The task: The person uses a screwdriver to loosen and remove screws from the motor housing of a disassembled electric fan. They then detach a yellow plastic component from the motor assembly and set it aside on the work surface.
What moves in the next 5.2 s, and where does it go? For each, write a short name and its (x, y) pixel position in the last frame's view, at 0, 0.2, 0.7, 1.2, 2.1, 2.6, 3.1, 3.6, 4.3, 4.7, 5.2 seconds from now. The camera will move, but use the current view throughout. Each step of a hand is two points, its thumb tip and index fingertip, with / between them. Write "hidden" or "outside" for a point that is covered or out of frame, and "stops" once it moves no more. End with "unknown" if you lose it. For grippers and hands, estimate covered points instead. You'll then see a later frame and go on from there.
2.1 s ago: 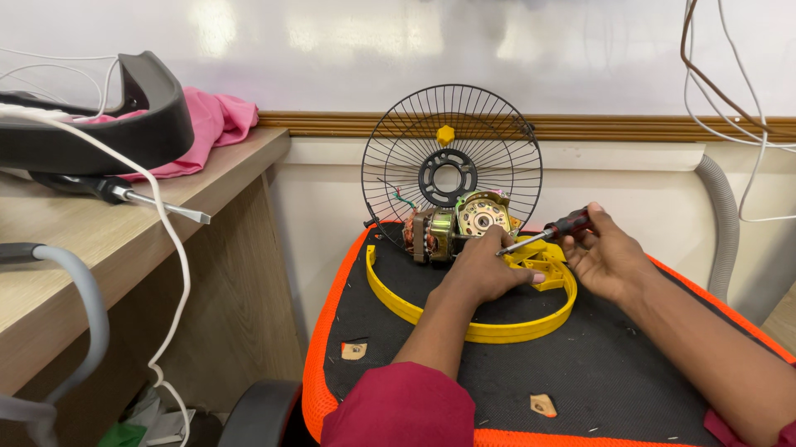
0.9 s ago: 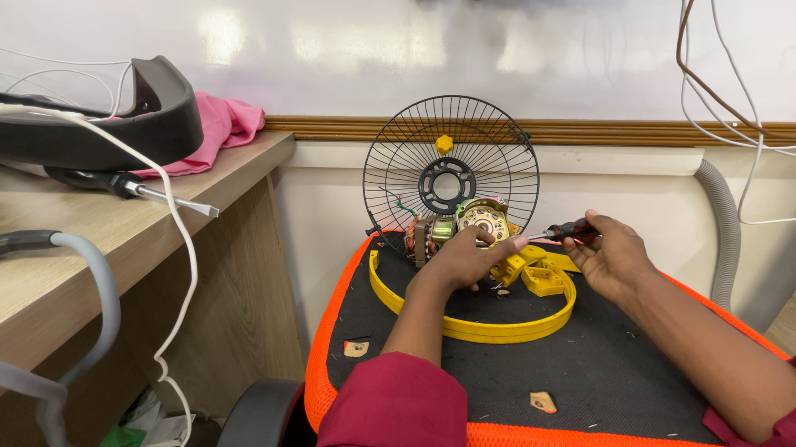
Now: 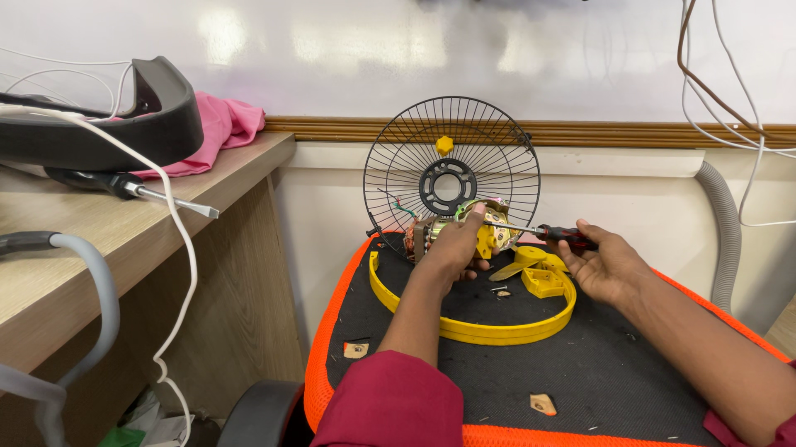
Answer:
red and black handled screwdriver: (545, 232) (543, 236) (542, 238) (548, 224) (536, 214) (517, 218) (500, 231) (522, 225) (513, 219) stops
small yellow plastic block with holes: (485, 241) (483, 235) (479, 231) (468, 220) (450, 213) (434, 211) (418, 212) (442, 216) (432, 214) stops
left hand: (481, 205)/(492, 241) (479, 203)/(476, 227) (472, 201)/(473, 219) (442, 190)/(482, 215) (463, 196)/(455, 215) (442, 200)/(433, 205) (425, 196)/(415, 205) (454, 198)/(444, 205) (440, 194)/(438, 212) stops
right hand: (580, 224)/(574, 235) (581, 222)/(576, 233) (584, 224)/(580, 235) (597, 215)/(588, 226) (599, 199)/(588, 213) (566, 208)/(560, 215) (547, 225)/(524, 232) (567, 213)/(560, 222) (565, 212)/(556, 219) (562, 219)/(555, 218) (554, 228)/(553, 223)

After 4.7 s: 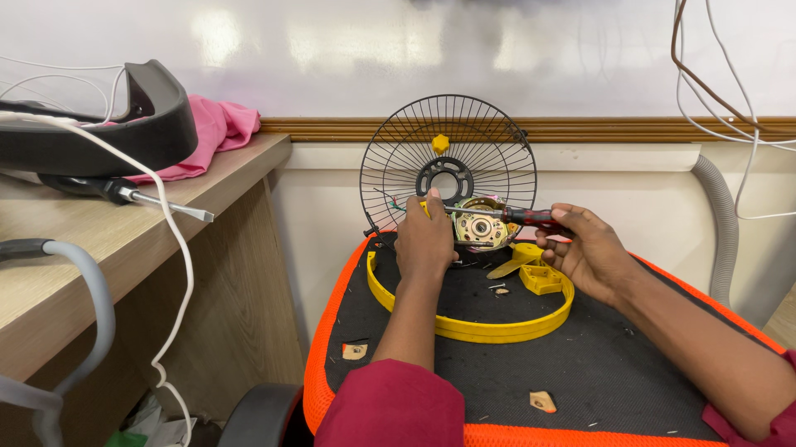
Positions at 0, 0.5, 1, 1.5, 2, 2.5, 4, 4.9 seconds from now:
right hand: (559, 213)/(552, 212) (552, 222)/(550, 217) (554, 210)/(544, 226) (554, 206)/(540, 226) (553, 213)/(547, 214) (549, 215)/(536, 225) (550, 205)/(522, 231) (546, 216)/(538, 237)

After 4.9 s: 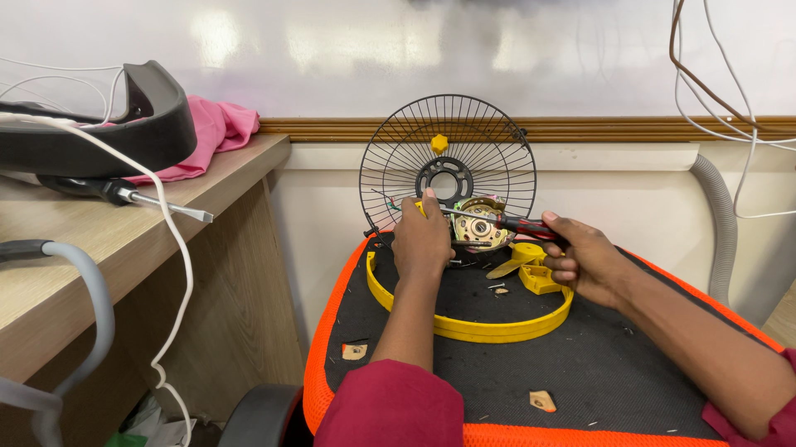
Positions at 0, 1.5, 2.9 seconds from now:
right hand: (546, 216)/(538, 237) (552, 209)/(530, 235) (551, 220)/(543, 220)

